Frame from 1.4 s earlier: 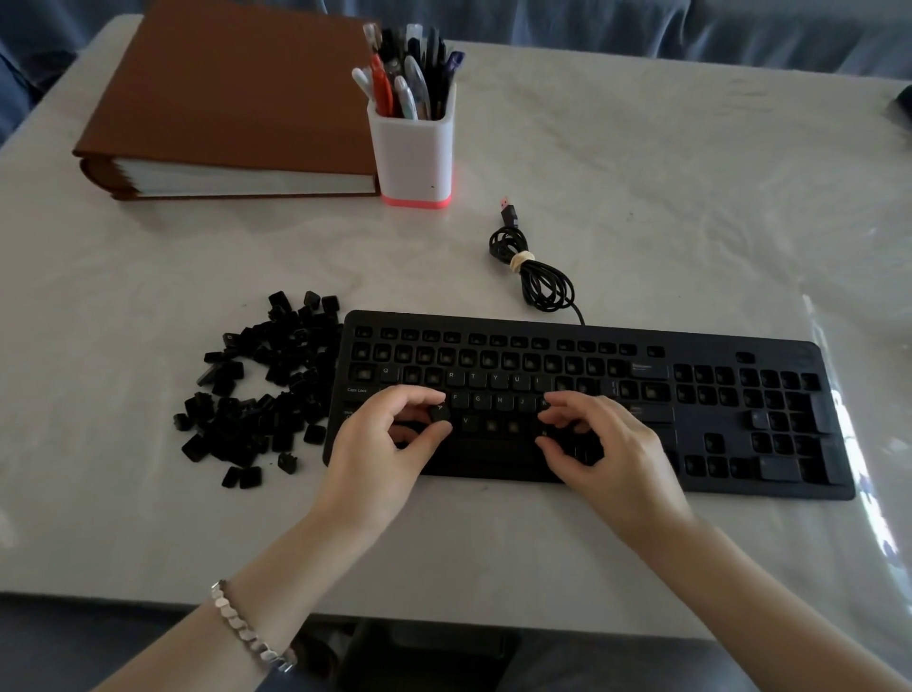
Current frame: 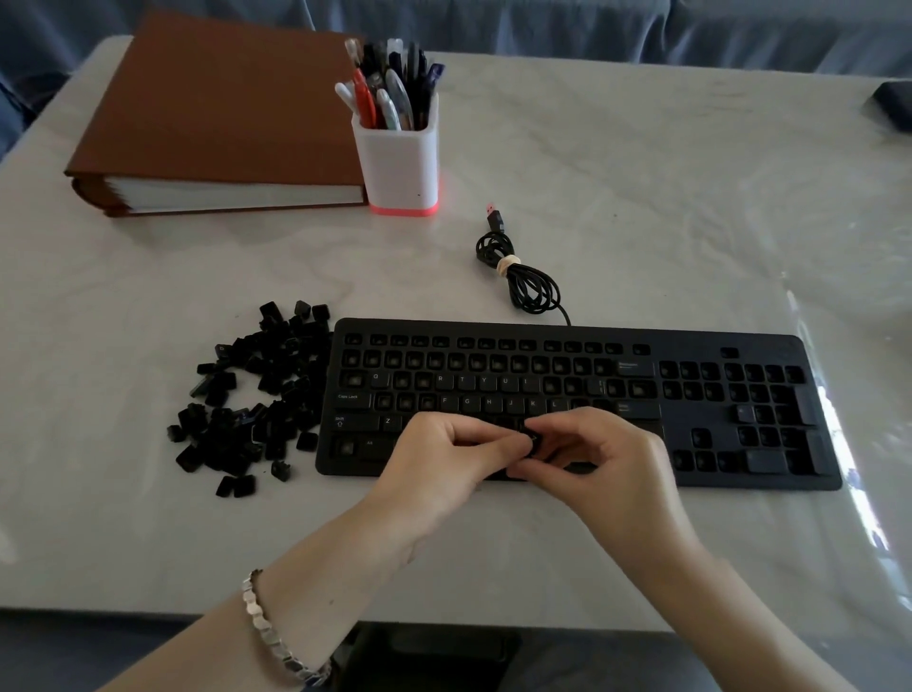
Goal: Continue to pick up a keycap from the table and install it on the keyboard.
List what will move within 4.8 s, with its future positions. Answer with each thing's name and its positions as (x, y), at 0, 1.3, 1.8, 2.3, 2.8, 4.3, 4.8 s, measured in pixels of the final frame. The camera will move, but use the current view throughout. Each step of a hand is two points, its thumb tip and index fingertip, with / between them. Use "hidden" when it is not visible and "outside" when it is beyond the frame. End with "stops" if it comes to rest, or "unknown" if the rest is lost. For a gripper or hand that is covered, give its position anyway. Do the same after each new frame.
black keycap: hidden hidden hidden (410, 402) (428, 425) (383, 404) (379, 401)
left hand: (531, 433)/(541, 435) (470, 469)/(438, 397) (473, 463)/(442, 397) (407, 402)/(424, 356) (421, 410)/(423, 372) (352, 409)/(329, 358) (351, 404)/(330, 360)
right hand: (505, 469)/(517, 427) (523, 435)/(517, 411) (532, 443)/(533, 415) (514, 418)/(498, 389) (420, 443)/(409, 415) (388, 407)/(384, 395) (387, 408)/(382, 396)

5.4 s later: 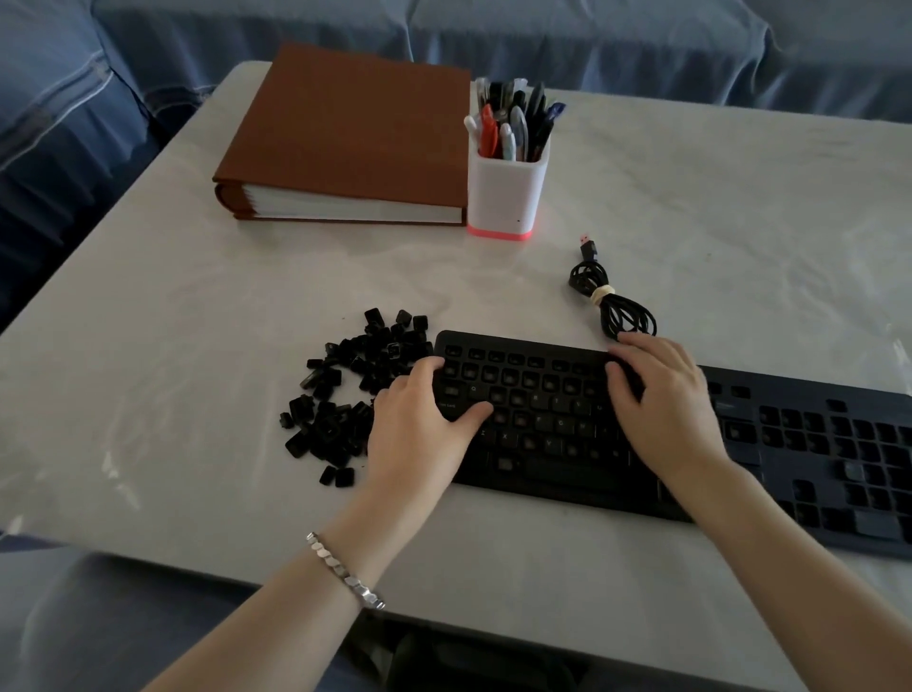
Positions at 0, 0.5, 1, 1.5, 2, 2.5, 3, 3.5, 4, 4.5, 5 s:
black keycap: hidden hidden hidden (389, 332) (565, 366) (610, 369) (641, 371) (640, 395) (637, 413) (529, 386) (459, 356)
black keycap: hidden hidden hidden hidden hidden (561, 379) (536, 381) (554, 384) (561, 404) hidden hidden
left hand: (488, 397)/(442, 350) (480, 390)/(438, 332) (407, 368)/(402, 334) (396, 332)/(397, 321) (564, 372)/(578, 369) (572, 355)/(577, 369) (550, 357)/(565, 372) (556, 394)/(578, 361) (564, 421)/(569, 388) (408, 372)/(439, 367) (423, 349)/(435, 357)
right hand: (610, 365)/(606, 348) (607, 374)/(606, 352) (608, 373)/(608, 353) (607, 378)/(608, 353) (561, 376)/(559, 333) (609, 392)/(602, 365) (675, 414)/(621, 364) (660, 422)/(626, 381) (621, 424)/(602, 387) (515, 397)/(514, 372) (451, 359)/(452, 337)

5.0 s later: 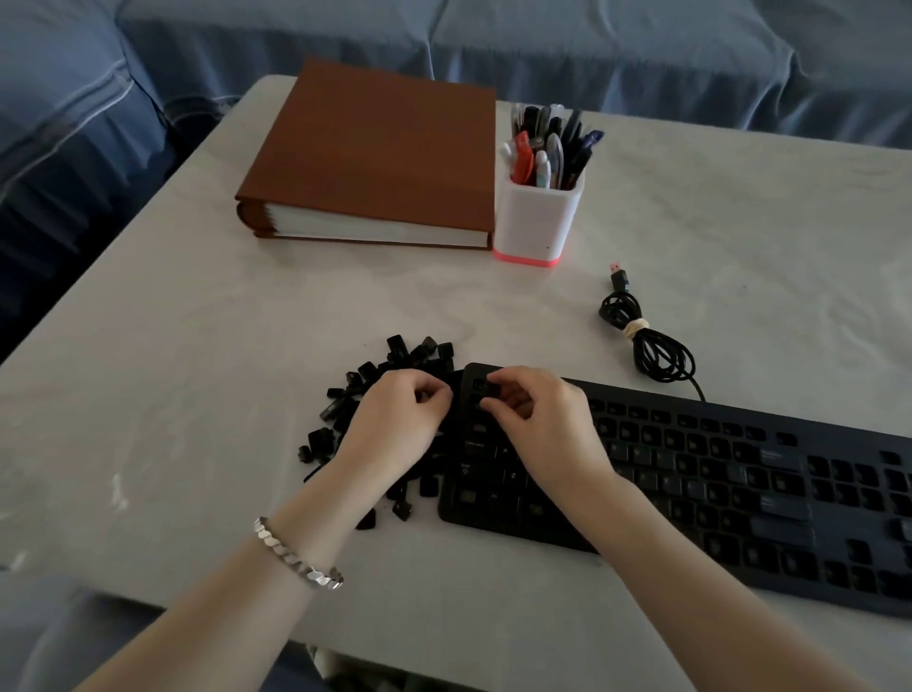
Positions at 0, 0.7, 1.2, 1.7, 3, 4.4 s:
black keycap: hidden hidden hidden (467, 373) (719, 474) (873, 552)
left hand: (451, 382)/(463, 391) (478, 392)/(471, 402) (479, 392)/(473, 397) (474, 379)/(508, 344) (627, 477)/(648, 451) (719, 505)/(688, 443)
right hand: (480, 394)/(481, 370) (470, 396)/(470, 374) (491, 426)/(486, 404) (543, 409)/(527, 392) (710, 484)/(699, 454) (856, 554)/(868, 528)

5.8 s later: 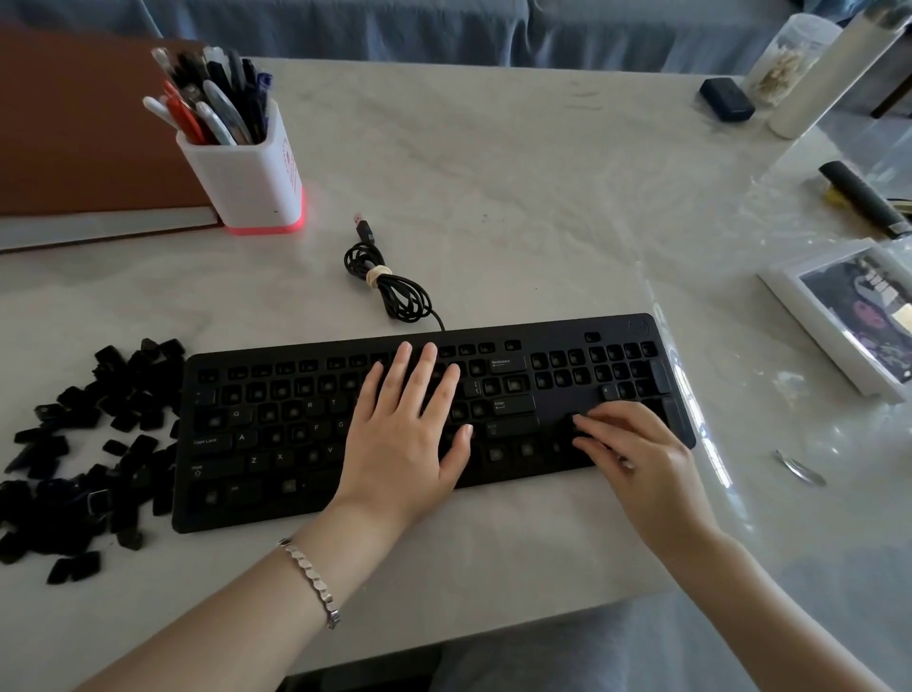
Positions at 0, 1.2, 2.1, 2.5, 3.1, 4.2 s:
black keyboard: (442, 418) (442, 418) (446, 409) (449, 409) (427, 434) (447, 437)
left hand: (461, 420)/(443, 372) (460, 419)/(444, 373) (362, 483)/(337, 330) (308, 518)/(309, 347) (268, 476)/(217, 354) (17, 456)/(7, 455)
right hand: (579, 437)/(576, 417) (588, 420)/(572, 414) (455, 483)/(457, 327) (434, 509)/(401, 330) (346, 513)/(370, 319) (102, 430)/(107, 426)

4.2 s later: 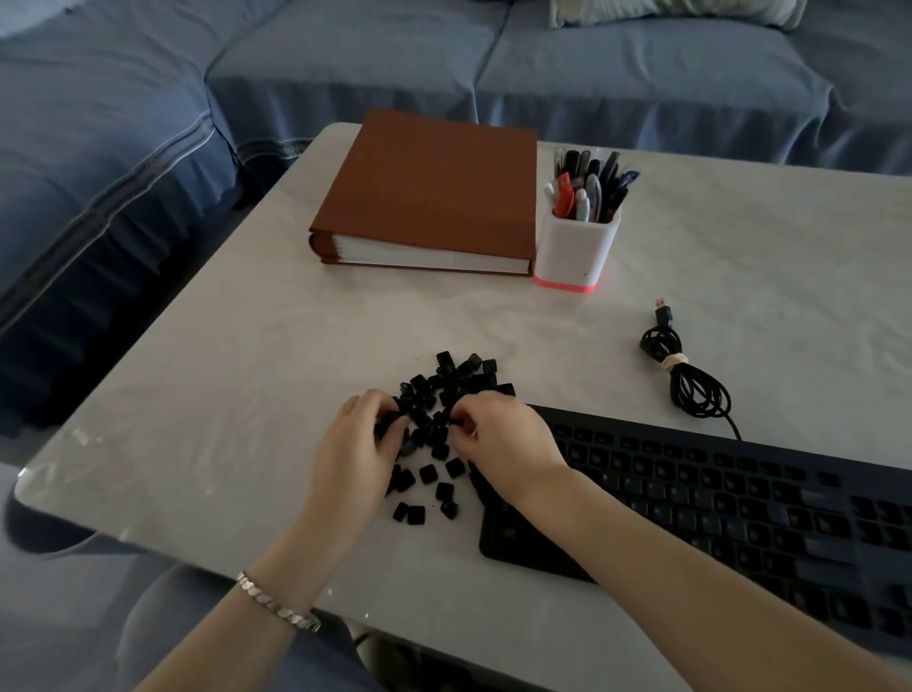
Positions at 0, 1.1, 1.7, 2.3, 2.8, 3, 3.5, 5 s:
long black keycap: (452, 419) (716, 441) (723, 485) outside outside outside outside outside
left hand: (404, 416)/(400, 414) (704, 442)/(698, 443) (697, 464)/(700, 470) (765, 486)/(775, 501) (878, 658)/(853, 492) (861, 680)/(825, 529) outside/(792, 579) (890, 660)/(877, 517)
right hand: (455, 416)/(451, 413) (707, 469)/(708, 416) (705, 514)/(701, 458) (877, 551)/(898, 524) outside outside outside outside

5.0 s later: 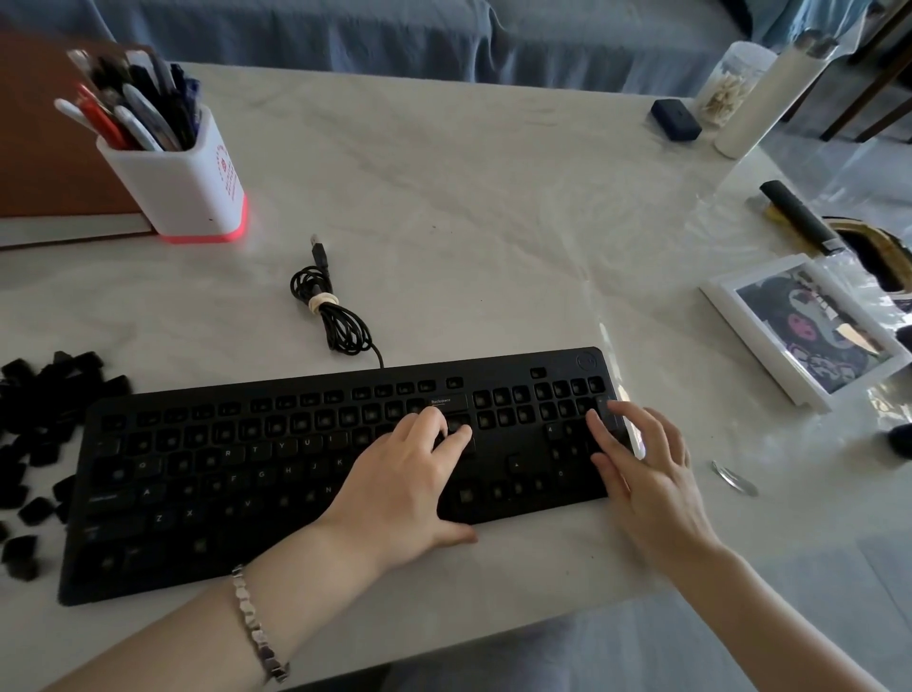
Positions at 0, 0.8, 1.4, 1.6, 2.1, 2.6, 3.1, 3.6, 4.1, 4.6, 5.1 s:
wide black keycap: hidden (382, 412) (389, 401) (382, 404) (330, 412) (257, 474) (84, 560) (70, 573) (58, 585) (70, 581) (67, 574)
left hand: (495, 513)/(482, 395) (399, 419)/(407, 400) (314, 430)/(349, 407) (321, 415)/(348, 414) (333, 411)/(339, 423) (255, 444)/(264, 467) (47, 542)/(43, 568) (80, 549)/(87, 563) (91, 555)/(66, 576) (93, 548)/(77, 564) outside/(12, 429)
right hand: (604, 441)/(590, 413) (378, 414)/(376, 400) (405, 389)/(393, 380) (401, 398)/(387, 384) (355, 420)/(344, 395) (254, 492)/(252, 452) (85, 572)/(100, 527) (97, 579)/(104, 537) (99, 566)/(111, 534) (112, 570)/(121, 541) (204, 448)/(163, 444)

